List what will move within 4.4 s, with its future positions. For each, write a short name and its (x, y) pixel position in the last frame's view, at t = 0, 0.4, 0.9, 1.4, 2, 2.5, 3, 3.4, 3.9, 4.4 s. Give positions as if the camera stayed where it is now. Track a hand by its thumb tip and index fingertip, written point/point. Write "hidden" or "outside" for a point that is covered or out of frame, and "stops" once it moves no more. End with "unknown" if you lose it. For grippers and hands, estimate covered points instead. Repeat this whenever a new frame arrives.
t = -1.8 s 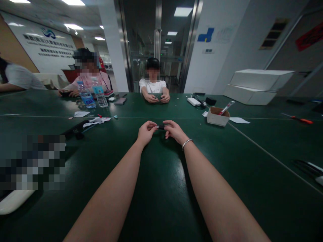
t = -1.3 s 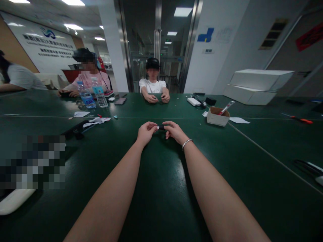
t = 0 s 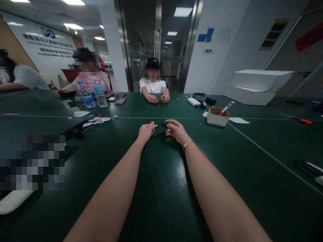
left hand: (154, 122)/(154, 131) (156, 123)/(155, 132) (156, 123)/(155, 133) (155, 123)/(154, 133) (155, 124)/(155, 132) (157, 127)/(157, 127) stops

